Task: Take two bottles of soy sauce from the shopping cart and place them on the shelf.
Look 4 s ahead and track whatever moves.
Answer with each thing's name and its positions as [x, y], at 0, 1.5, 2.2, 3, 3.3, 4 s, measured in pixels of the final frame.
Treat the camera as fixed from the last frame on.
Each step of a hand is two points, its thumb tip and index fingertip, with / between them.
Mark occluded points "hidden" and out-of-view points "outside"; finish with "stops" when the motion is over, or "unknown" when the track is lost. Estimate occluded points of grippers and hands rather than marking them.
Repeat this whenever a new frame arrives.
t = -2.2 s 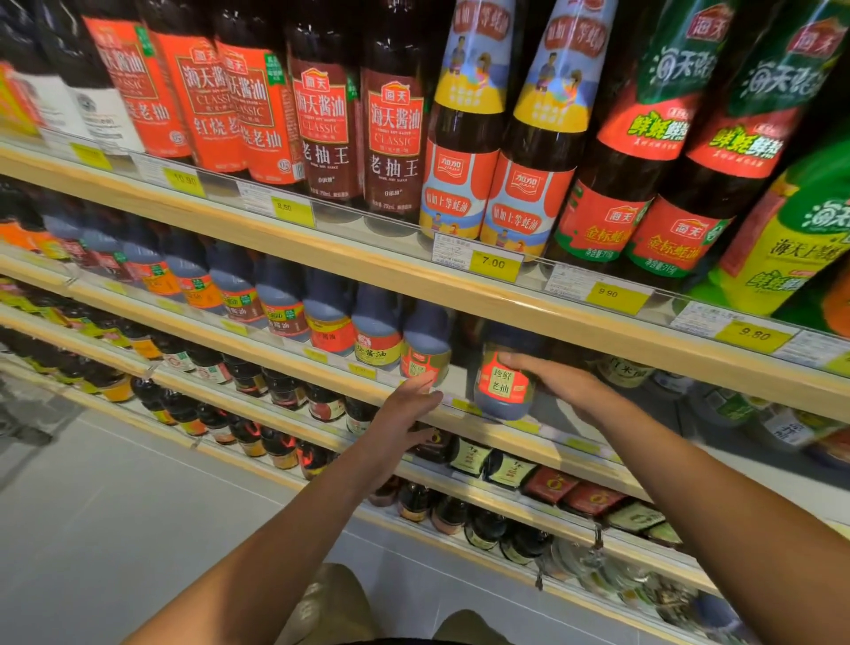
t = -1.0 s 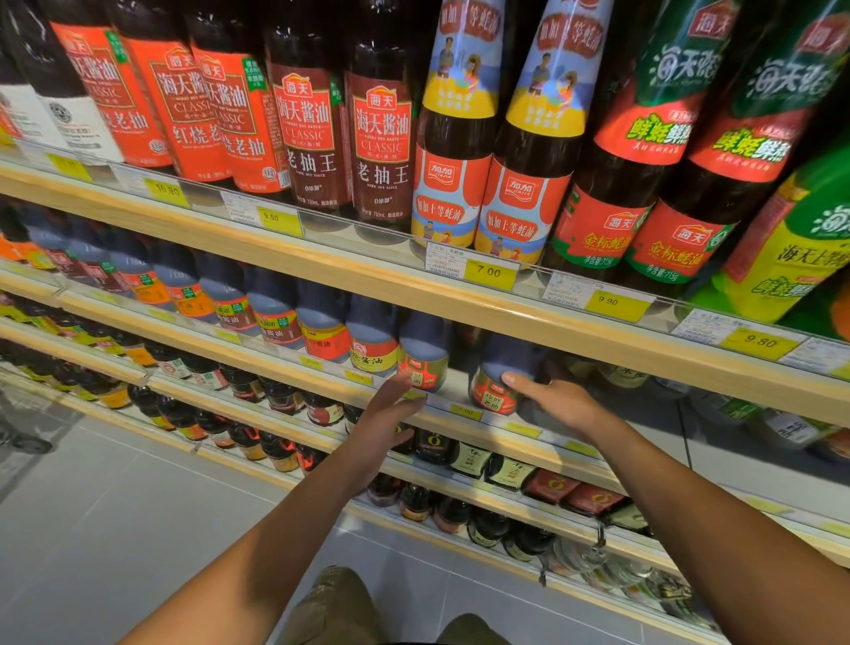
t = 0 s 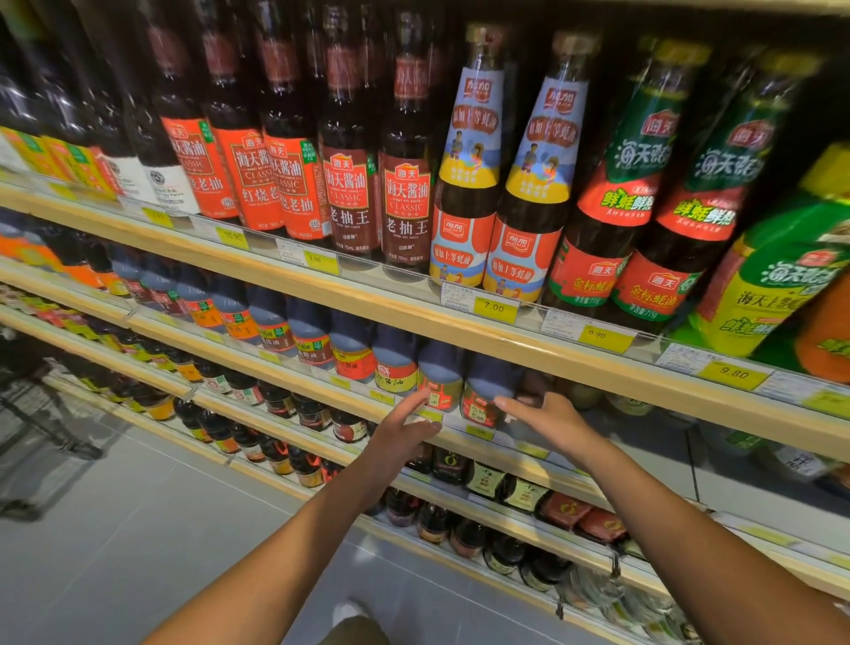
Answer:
left hand: [443, 420]/[434, 387] outside outside outside outside outside
right hand: [495, 402]/[512, 388] outside outside outside outside outside

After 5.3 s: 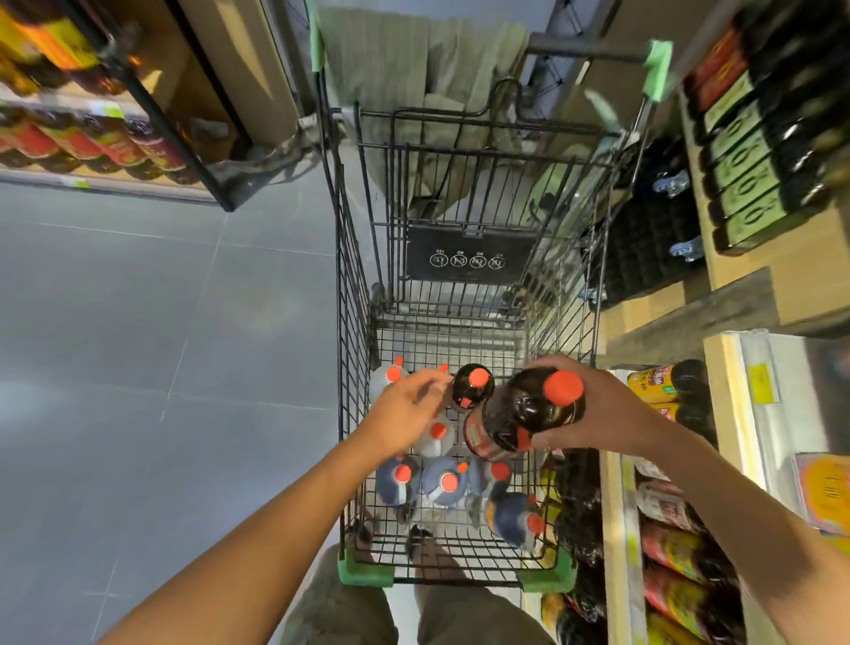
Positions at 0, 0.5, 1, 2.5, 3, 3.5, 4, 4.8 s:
dark soy sauce bottle with red cap and handle: [521, 410] [499, 374] [460, 382] [388, 396] [415, 357] [401, 335] [456, 358] outside
dark soy sauce bottle with red cap and handle: [471, 386] hidden hidden [497, 384] [524, 351] [483, 344] [552, 422] outside
left hand: [444, 383]/[453, 381] [445, 330]/[505, 368] [420, 323]/[469, 350] [368, 358]/[402, 372] [392, 304]/[435, 347] [386, 264]/[438, 315] [472, 319]/[499, 355] outside
right hand: [529, 440]/[525, 367] [524, 328]/[499, 307] [473, 323]/[455, 302] [497, 401]/[513, 359] [554, 313]/[538, 296] [512, 268]/[492, 288] [552, 368]/[564, 356] outside

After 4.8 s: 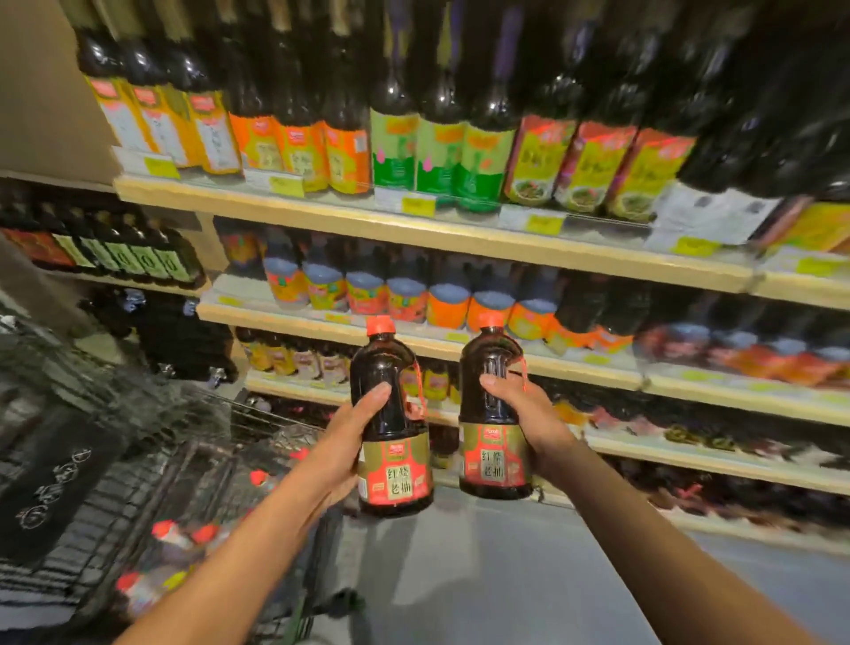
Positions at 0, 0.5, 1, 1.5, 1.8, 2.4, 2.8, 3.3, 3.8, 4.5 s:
dark soy sauce bottle with red cap and handle: [390, 423] [732, 518] outside outside outside outside outside outside outside outside
dark soy sauce bottle with red cap and handle: [494, 412] outside outside outside outside outside outside outside outside outside
left hand: [397, 391]/[412, 403] [773, 489]/[751, 505] outside outside outside outside outside outside outside outside
right hand: [478, 385]/[474, 379] outside outside outside outside outside outside outside outside outside

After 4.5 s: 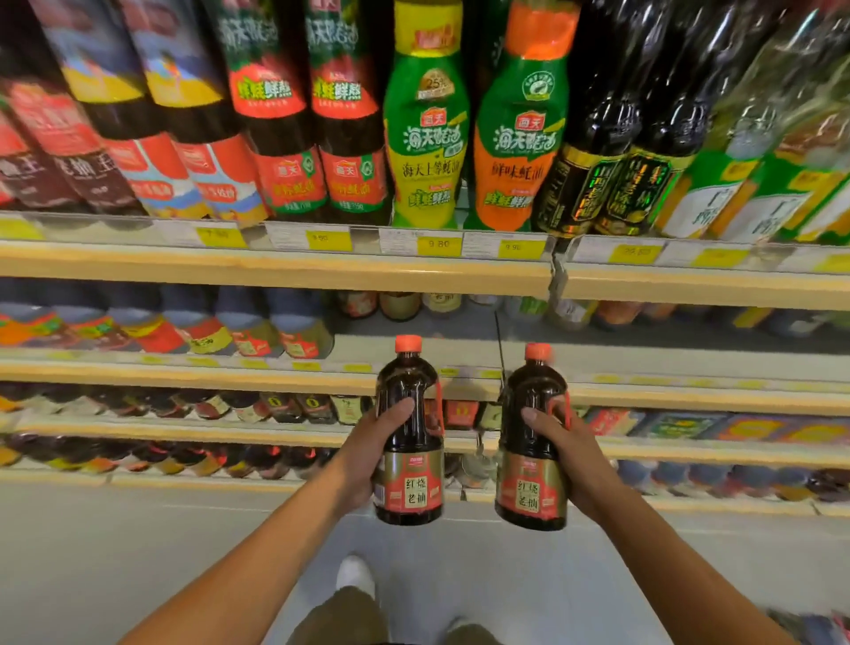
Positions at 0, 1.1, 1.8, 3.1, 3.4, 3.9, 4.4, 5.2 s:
dark soy sauce bottle with red cap and handle: [408, 436] [303, 442] [302, 434] [293, 416] [335, 403] [386, 394] [404, 353] [421, 330]
dark soy sauce bottle with red cap and handle: [534, 442] [405, 330] [403, 329] [339, 329] stops
left hand: [417, 405]/[425, 414] [302, 412]/[318, 405] [299, 404]/[314, 399] [293, 389]/[310, 385] [335, 372]/[358, 376] [393, 356]/[408, 364] [356, 345]/[360, 348] [342, 362]/[336, 343]
right hand: [519, 419]/[522, 402] [386, 299]/[400, 287] [395, 326]/[423, 312] [352, 321]/[375, 310] [362, 373]/[365, 367] [375, 383]/[382, 376] [390, 329]/[402, 337] [407, 334]/[425, 338]

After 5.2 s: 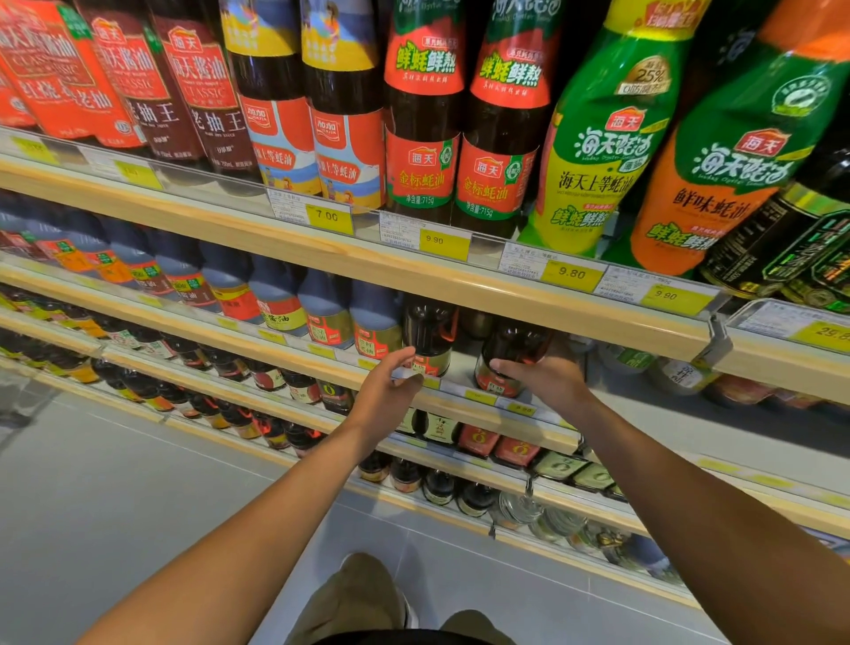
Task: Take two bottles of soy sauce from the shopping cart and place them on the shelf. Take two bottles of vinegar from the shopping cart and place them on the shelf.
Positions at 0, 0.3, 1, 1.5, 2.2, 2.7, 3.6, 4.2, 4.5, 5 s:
dark soy sauce bottle with red cap and handle: [509, 359] [507, 359] [481, 349] [483, 353] [478, 344] hidden hidden hidden hidden hidden
left hand: [416, 374]/[413, 351] [417, 375]/[409, 337] [417, 379]/[410, 331] [422, 378]/[418, 331] [303, 421]/[278, 359] outside outside outside outside outside
right hand: [492, 360]/[508, 367] [504, 349]/[511, 356] [474, 343]/[498, 320] [483, 361]/[494, 345] [375, 415]/[400, 346] [14, 449]/[28, 359] outside outside outside outside

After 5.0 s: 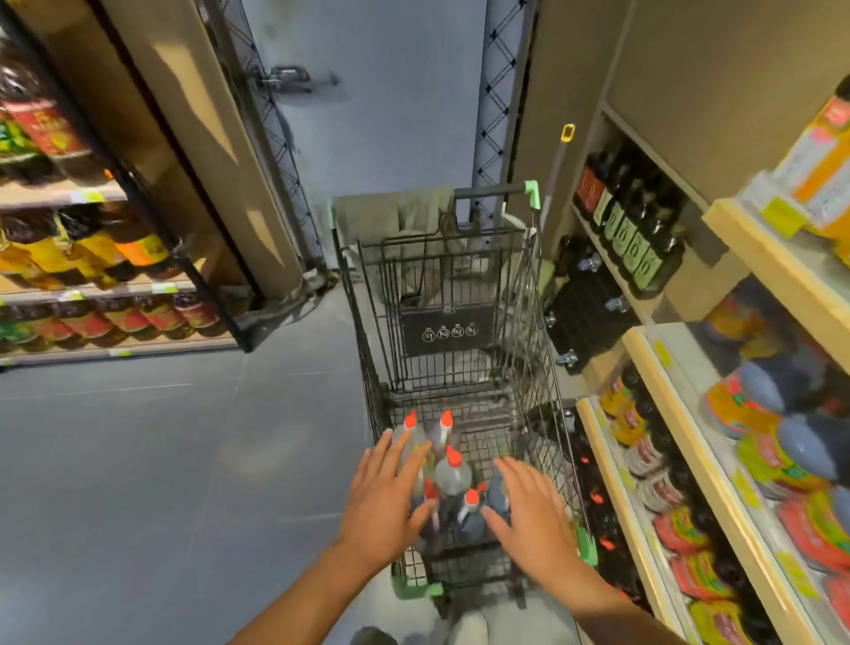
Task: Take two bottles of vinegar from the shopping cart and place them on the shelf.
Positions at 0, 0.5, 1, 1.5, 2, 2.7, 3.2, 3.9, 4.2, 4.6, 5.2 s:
clear white vinegar jug with orange and white label: [452, 475] [452, 475] [452, 475] [449, 466] [470, 429] [459, 368] [428, 349] [435, 336] [456, 318] [492, 327] [523, 366]
amber rice vinegar jug with pale yellow label: [444, 434] [444, 434] [444, 434] [444, 434] [444, 434] [446, 431] [447, 430] [475, 385] [503, 341] [528, 337] [564, 453]
left hand: [433, 494]/[424, 437] [448, 411]/[462, 374] [424, 418]/[442, 399] [420, 412]/[441, 397] [443, 400]/[454, 390] [447, 375]/[462, 362] [426, 351]/[432, 341] [437, 328]/[443, 321] [458, 288]/[473, 323] [489, 292]/[508, 326] [521, 324]/[549, 376]
right hand: [482, 498]/[497, 451] [491, 438]/[502, 437] [463, 461]/[476, 455] [453, 460]/[458, 455] [481, 412]/[493, 407] [478, 341]/[492, 332] [442, 425]/[449, 427] [496, 370]/[493, 376] [541, 300]/[532, 319] [565, 285]/[556, 315] [625, 392]/[623, 393]

